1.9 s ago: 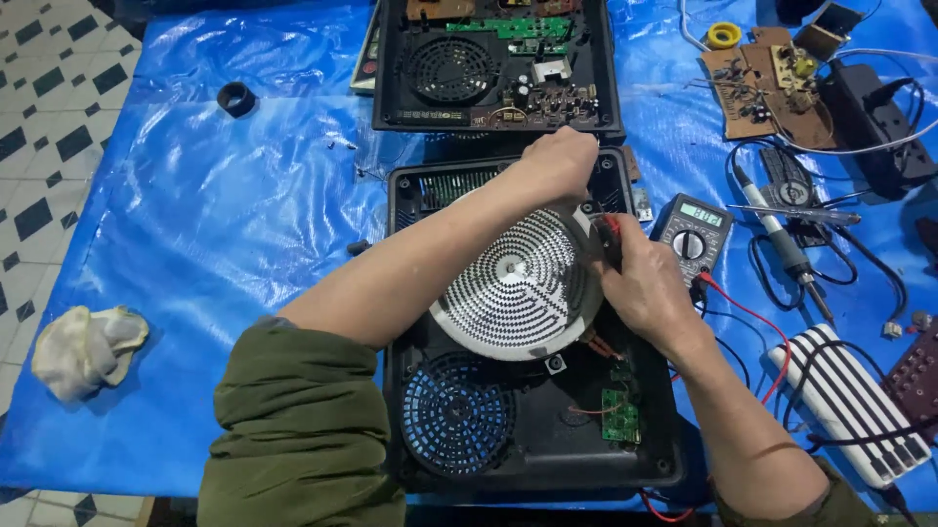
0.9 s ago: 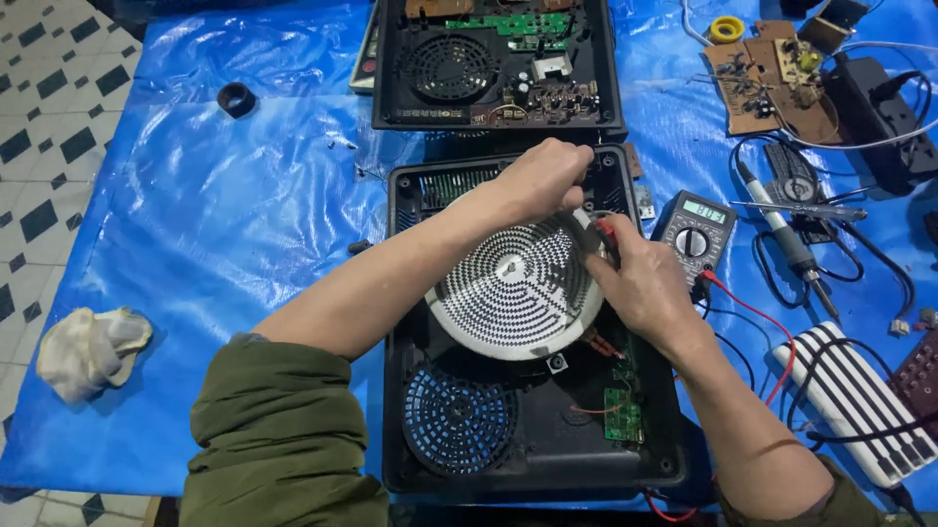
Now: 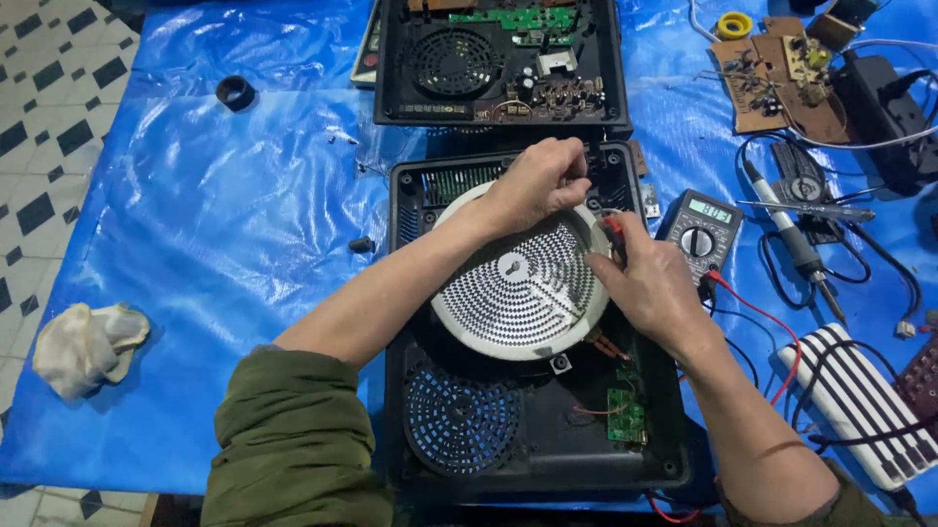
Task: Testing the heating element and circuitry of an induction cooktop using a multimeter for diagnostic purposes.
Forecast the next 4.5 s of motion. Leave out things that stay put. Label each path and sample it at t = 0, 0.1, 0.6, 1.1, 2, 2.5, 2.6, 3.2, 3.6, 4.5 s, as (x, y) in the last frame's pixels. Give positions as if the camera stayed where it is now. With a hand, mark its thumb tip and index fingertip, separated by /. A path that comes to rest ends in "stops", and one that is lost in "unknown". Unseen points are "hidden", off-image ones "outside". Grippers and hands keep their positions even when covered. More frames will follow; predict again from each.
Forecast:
red and black multimeter probes: (614, 234) (614, 233) (617, 230) (625, 227) (785, 179) (787, 181) (781, 178) (728, 194) (737, 194) (780, 183)
small black rubber spacer: hidden hidden hidden (326, 233) (676, 147) (670, 164) stops
small black rubber spacer: hidden hidden (360, 298) (360, 298) (360, 298) (360, 298) (360, 298) (360, 298) (366, 300) (719, 316)
left hand: (586, 183)/(578, 179) (588, 185)/(581, 178) (364, 128)/(361, 133) (323, 243)/(321, 239) (666, 147)/(666, 136) (654, 155)/(656, 126) (603, 156)/(607, 125) (357, 316)/(338, 292) (374, 315)/(369, 295) (714, 359)/(723, 361)
right hand: (594, 259)/(605, 228) (594, 261)/(604, 227) (594, 259)/(604, 229) (594, 253)/(608, 222) (745, 180)/(751, 174) (753, 181)/(759, 171) (745, 184)/(750, 174) (703, 203)/(705, 191) (709, 201)/(710, 198) (751, 191)/(747, 192)

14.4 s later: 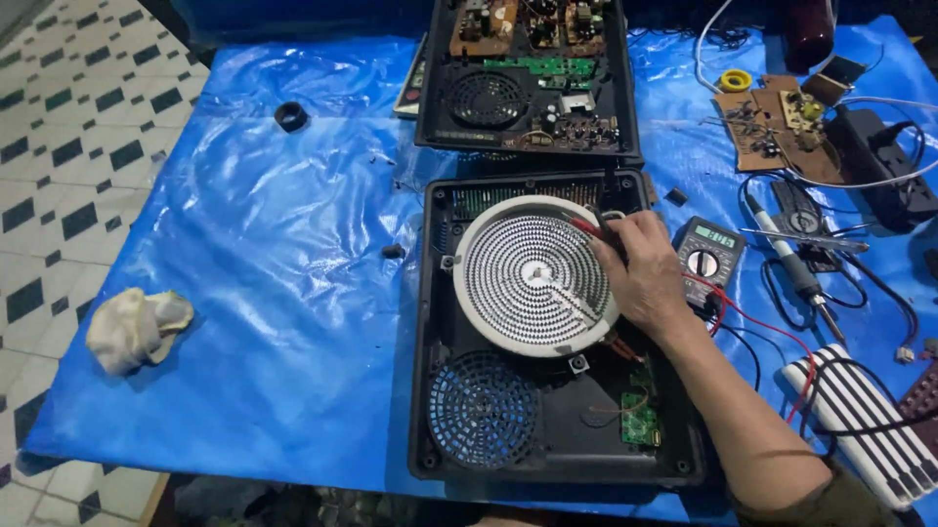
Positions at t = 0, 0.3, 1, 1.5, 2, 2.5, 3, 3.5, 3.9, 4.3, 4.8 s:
round heating element: (539, 275) (539, 275) (539, 275) (539, 275) (539, 275) (538, 275) (537, 275) (538, 270) (543, 252) (560, 209) (547, 235)
red and black multimeter probes: (598, 234) (595, 229) (684, 196) (702, 212) (699, 219) (701, 231) stops
right hand: (591, 244)/(606, 230) (595, 242)/(602, 231) (676, 208)/(671, 211) (692, 221)/(709, 216) (700, 228)/(715, 224) (615, 245)/(624, 232) (602, 256)/(617, 238) (604, 251)/(610, 232) (619, 239)/(622, 212) (654, 236)/(679, 189) (640, 246)/(668, 230)

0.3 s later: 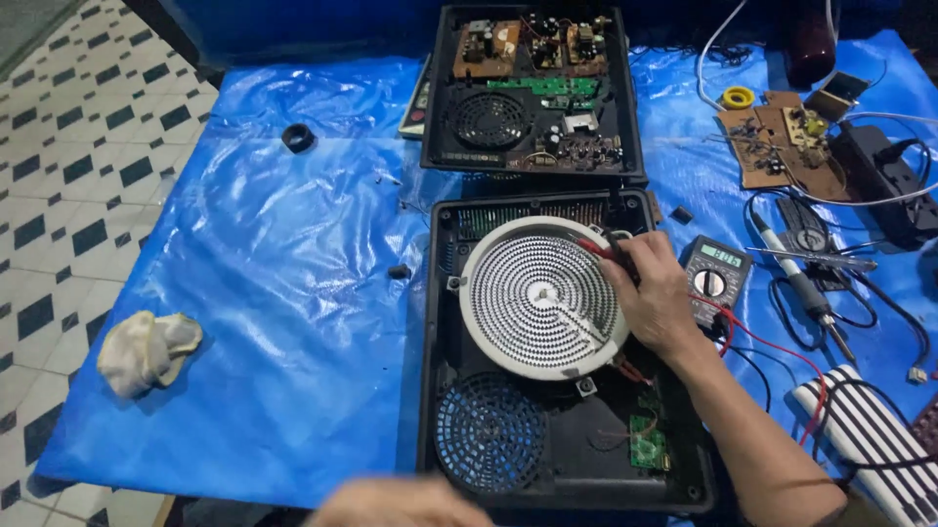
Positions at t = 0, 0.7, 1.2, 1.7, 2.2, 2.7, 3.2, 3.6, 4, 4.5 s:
round heating element: (545, 297) (545, 297) (545, 297) (545, 297) (547, 296) (546, 297) (547, 291) (552, 276) (569, 236) (556, 263)
red and black multimeter probes: (604, 253) (692, 219) (711, 231) (708, 238) (711, 254) stops
left hand: outside (444, 249)/(433, 220) (439, 244)/(436, 215) (438, 246)/(433, 217) (469, 271)/(468, 255) (446, 286)/(461, 262) (447, 300)/(468, 248) (459, 277)/(445, 221) (458, 280)/(456, 243) (407, 252)/(437, 210)
right hand: (604, 264)/(611, 253) (684, 228)/(680, 231) (701, 238)/(718, 234) (708, 245)/(724, 241) (623, 266)/(633, 253) (611, 278)/(626, 259) (613, 274)/(619, 253) (628, 263)/(631, 234) (665, 263)/(688, 216) (651, 275)/(679, 260)

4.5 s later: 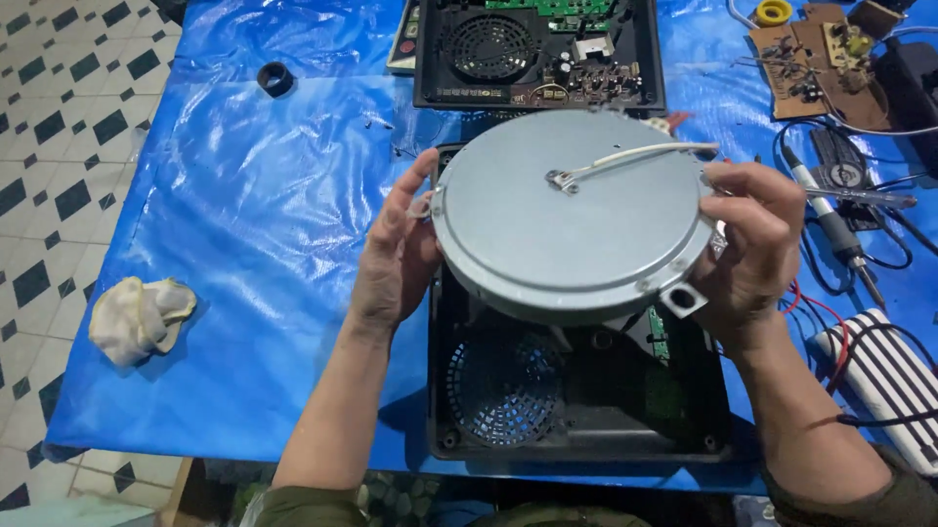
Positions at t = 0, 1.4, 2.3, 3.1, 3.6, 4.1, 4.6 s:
round heating element: (572, 212) (558, 256) (567, 260) (566, 257) (568, 256) (557, 251) (558, 252)
left hand: (402, 206)/(433, 155) (485, 246)/(471, 223) (495, 246)/(478, 214) (486, 259)/(472, 216) (451, 240)/(462, 219) (446, 247)/(457, 220) (442, 246)/(456, 221)
right hand: (682, 223)/(717, 204) (630, 251)/(645, 229) (634, 262)/(656, 240) (642, 245)/(656, 236) (643, 244)/(657, 234) (628, 257)/(648, 225) (629, 256)/(648, 229)

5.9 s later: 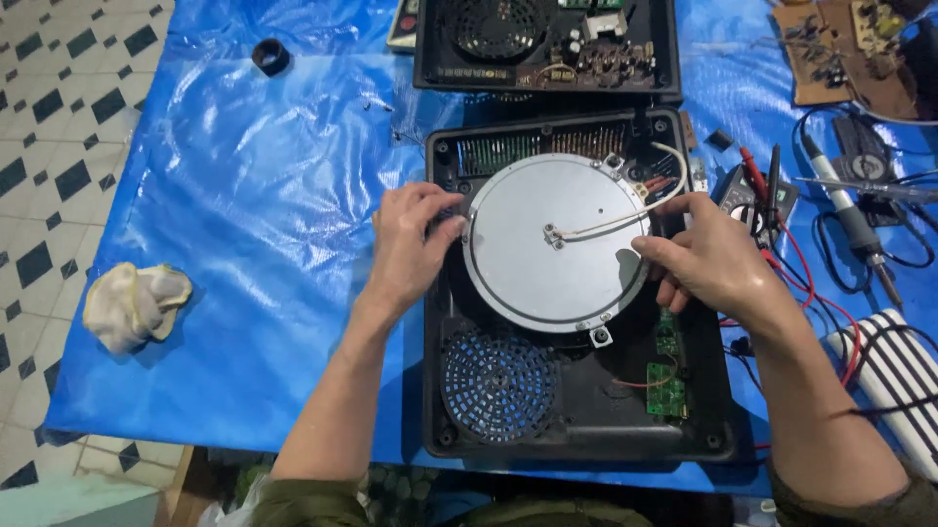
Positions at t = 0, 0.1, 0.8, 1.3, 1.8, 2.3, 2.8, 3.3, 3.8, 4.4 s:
left hand: (458, 222)/(460, 200) (479, 228)/(473, 201) (448, 197)/(446, 180) (447, 230)/(446, 226) (453, 231)/(451, 227) (454, 236)/(451, 228) (491, 259)/(487, 218) (483, 234)/(473, 193) (485, 236)/(478, 195) (492, 234)/(477, 195)
right hand: (636, 242)/(658, 222) (658, 220)/(676, 206) (640, 227)/(650, 197) (648, 222)/(650, 205) (647, 218)/(653, 202) (650, 221)/(656, 203) (668, 214)/(653, 201) (668, 221)/(670, 222) (640, 245)/(650, 233) (666, 193)/(686, 166)

